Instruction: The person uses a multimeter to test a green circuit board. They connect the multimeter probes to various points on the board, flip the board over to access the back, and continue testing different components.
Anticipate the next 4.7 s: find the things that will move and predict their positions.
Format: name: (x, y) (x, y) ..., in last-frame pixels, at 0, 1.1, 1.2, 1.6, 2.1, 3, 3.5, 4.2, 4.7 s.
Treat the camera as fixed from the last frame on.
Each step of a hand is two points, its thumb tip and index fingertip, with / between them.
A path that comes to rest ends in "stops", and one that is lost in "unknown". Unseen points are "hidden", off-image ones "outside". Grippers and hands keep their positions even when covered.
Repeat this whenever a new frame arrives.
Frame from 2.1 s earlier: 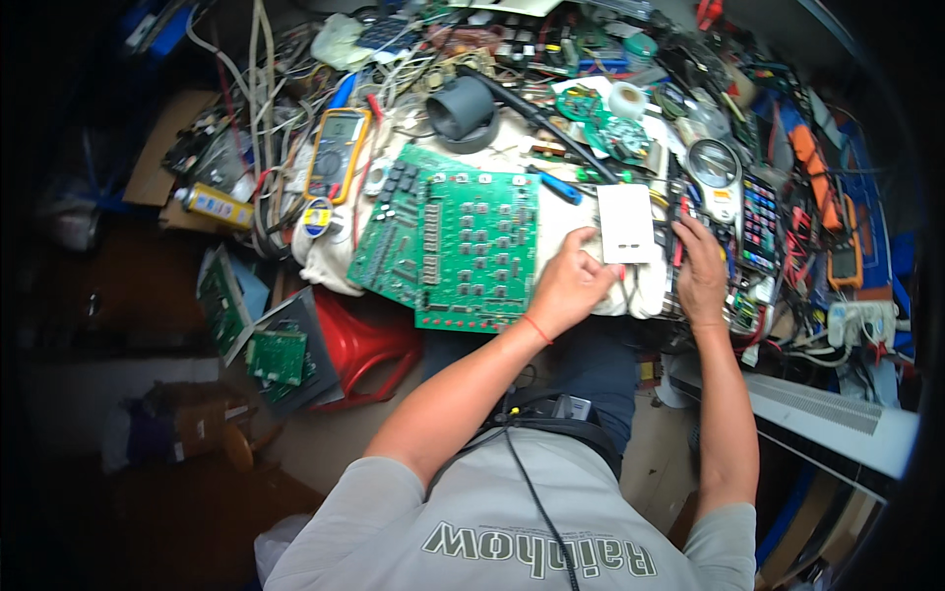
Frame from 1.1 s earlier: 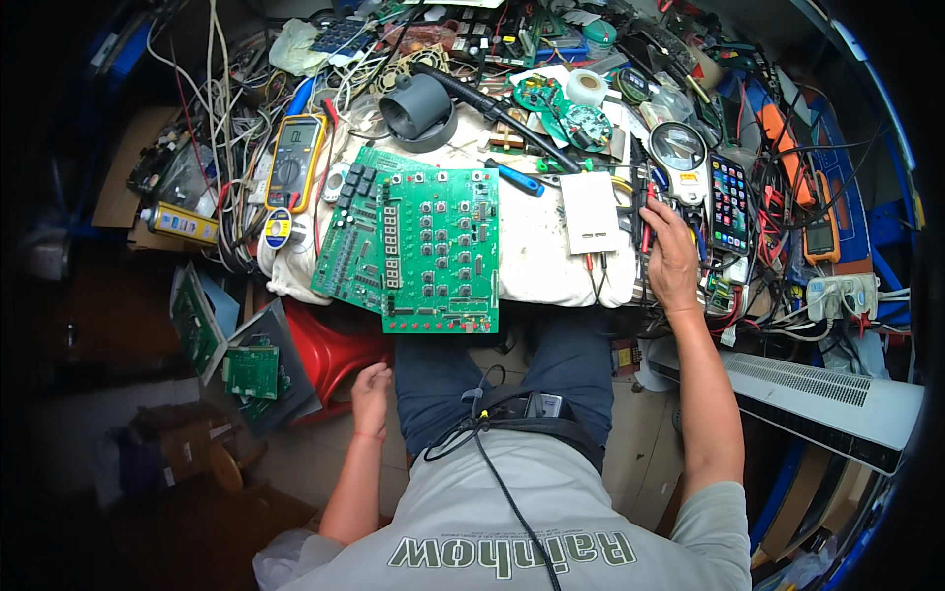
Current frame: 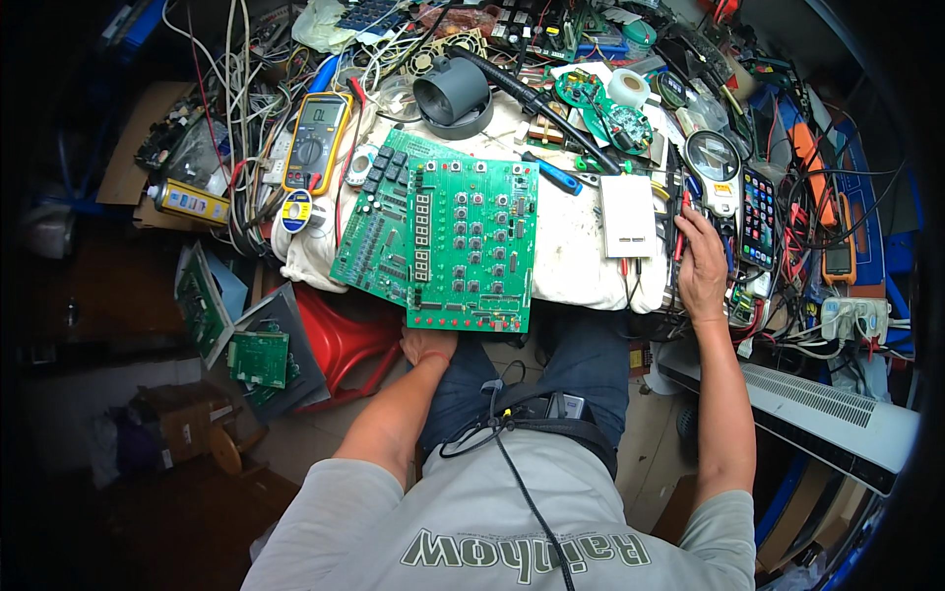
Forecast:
green circuit board with digit displays and buttons: (472, 244) (472, 244) (472, 244) (472, 244) (472, 244) (469, 249) (548, 240) (553, 245) (539, 247)
left hand: (450, 317)/(424, 308) (459, 313)/(433, 310) (456, 313)/(431, 310) (456, 315)/(427, 309) (453, 313)/(425, 306) (411, 328)/(416, 316) (556, 352)/(548, 335) (328, 178)/(329, 166) (553, 371)/(540, 324)
right hand: (694, 244)/(679, 217) (696, 241)/(681, 215) (696, 241)/(682, 215) (696, 243)/(681, 216) (694, 242)/(680, 215) (703, 238)/(691, 206) (543, 355)/(550, 302) (549, 353)/(561, 306) (602, 212)/(609, 166)

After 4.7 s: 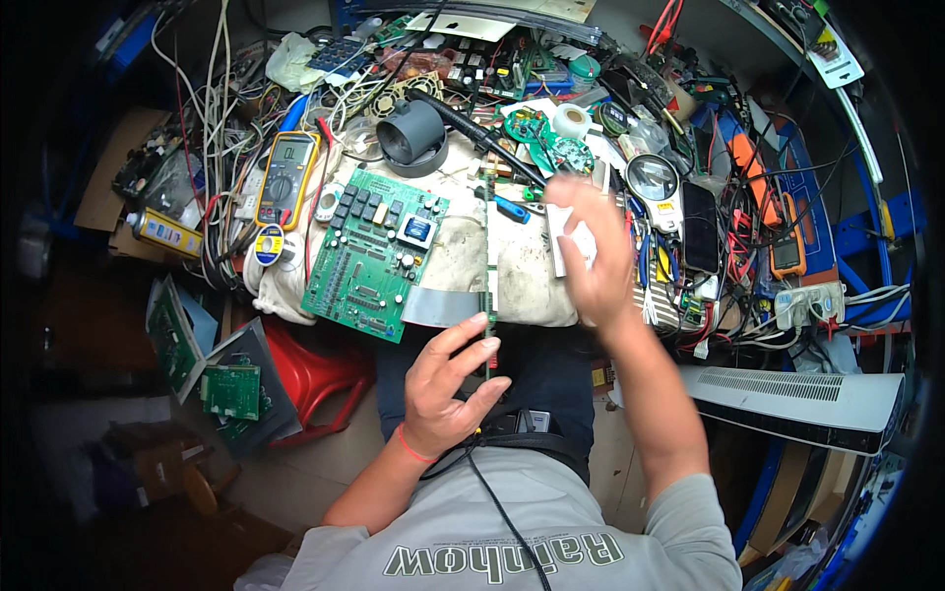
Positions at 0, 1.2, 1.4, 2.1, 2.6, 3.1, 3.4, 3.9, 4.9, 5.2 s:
green circuit board with digit displays and buttons: (490, 269) (526, 276) (528, 269) (435, 266) (437, 266) (435, 261) (433, 265) (481, 263) (498, 269) (477, 268)
roll of clear tape: (571, 121) (571, 121) (571, 121) (571, 121) (571, 121) (571, 121) (571, 121) (571, 121) (451, 243) (452, 240)
left hand: (512, 381)/(496, 338) (572, 380)/(571, 349) (571, 380)/(571, 347) (399, 333)/(386, 299) (373, 334)/(368, 310) (378, 344)/(377, 313) (375, 331)/(373, 299) (490, 363)/(474, 318) (445, 267)/(447, 218) (427, 263)/(427, 211)
right hand: (546, 234)/(551, 193) (481, 258)/(467, 216) (472, 254)/(459, 218) (544, 277)/(546, 228) (491, 339)/(501, 292) (484, 345)/(490, 301) (485, 316)/(488, 279) (479, 318)/(465, 269) (494, 332)/(490, 277) (468, 328)/(455, 275)

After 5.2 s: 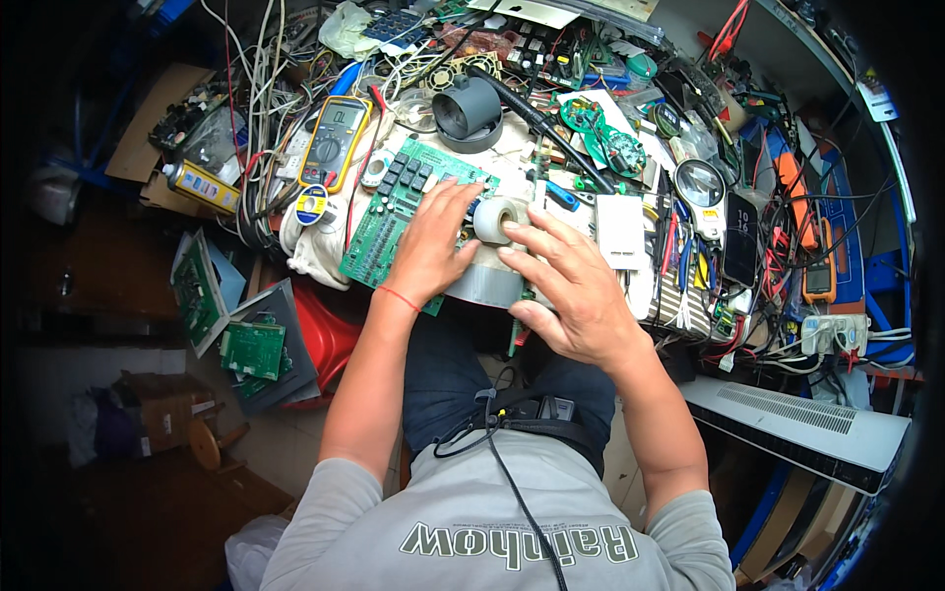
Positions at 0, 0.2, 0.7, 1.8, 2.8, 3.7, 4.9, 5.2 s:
green circuit board with digit displays and buttons: (527, 248) (504, 234) (485, 242) (479, 239) stops
red and black multimeter probes: hidden hidden hidden hidden hidden hidden (221, 373) (505, 442)
left hand: (471, 240)/(477, 187) (424, 246)/(429, 224) (406, 297)/(418, 277) (382, 304)/(390, 281) (271, 168)/(276, 157) (326, 129)/(326, 111) (221, 406)/(245, 414) (399, 492)/(409, 478)
right hand: (511, 307)/(504, 252) (466, 282)/(457, 232) (533, 232)/(541, 205) (521, 260)/(528, 231) (570, 254)/(566, 238) (571, 263)/(567, 251) (469, 357)/(488, 301) (446, 434)/(447, 404)

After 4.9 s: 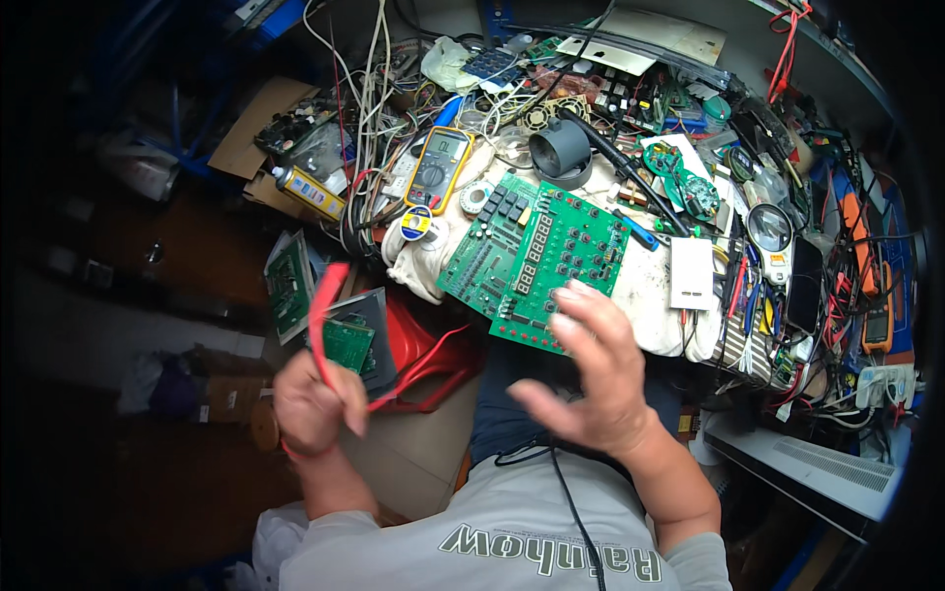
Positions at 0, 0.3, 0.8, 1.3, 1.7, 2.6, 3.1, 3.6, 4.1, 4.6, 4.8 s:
red and black multimeter probes: (322, 347) (561, 444) (648, 472) (657, 465) (655, 457) (602, 458) (599, 472) (628, 449) (526, 422) (400, 345) (400, 354)
left hand: (317, 373)/(335, 386) (458, 474)/(469, 467) (432, 173)/(425, 174) (427, 172)/(425, 181) (391, 171)/(390, 173) (444, 241)/(443, 241) (432, 174)/(425, 177) (440, 165)/(430, 157) (536, 381)/(542, 340) (419, 328)/(424, 315) (422, 333)/(432, 323)
right hand: (543, 369)/(565, 319) (511, 430)/(517, 403) (601, 474)/(627, 460) (611, 466)/(635, 448) (609, 455)/(633, 442) (551, 468)/(574, 432) (548, 473)/(573, 445) (579, 447)/(600, 402) (521, 414)/(512, 393) (630, 235)/(633, 220) (629, 234)/(630, 219)

